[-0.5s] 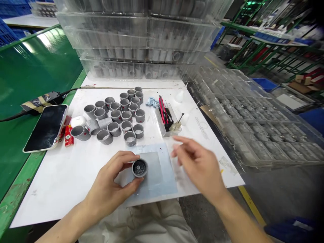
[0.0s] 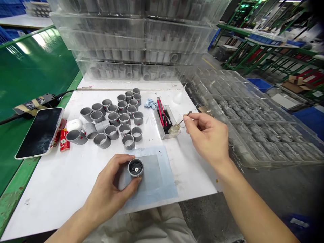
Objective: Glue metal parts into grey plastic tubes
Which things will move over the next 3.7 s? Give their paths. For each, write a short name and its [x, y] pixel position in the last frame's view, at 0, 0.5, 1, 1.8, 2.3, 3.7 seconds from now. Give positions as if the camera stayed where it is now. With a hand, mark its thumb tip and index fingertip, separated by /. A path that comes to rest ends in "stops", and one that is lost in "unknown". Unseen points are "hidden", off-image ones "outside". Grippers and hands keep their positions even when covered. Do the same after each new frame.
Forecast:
grey plastic tube: [135, 169] [135, 166] [135, 167] [137, 170] [143, 181] [144, 177]
thin metal glue applicator rod: [183, 119] [192, 127] [139, 155] [195, 129] [177, 121] [152, 165]
left hand: [134, 174]/[133, 160] [134, 173]/[134, 158] [133, 174]/[136, 155] [135, 176]/[138, 161] [133, 181]/[145, 170] [135, 180]/[145, 164]
right hand: [183, 119]/[181, 120] [203, 127]/[197, 117] [143, 158]/[138, 157] [197, 132]/[196, 128] [181, 121]/[179, 122] [153, 168]/[150, 168]

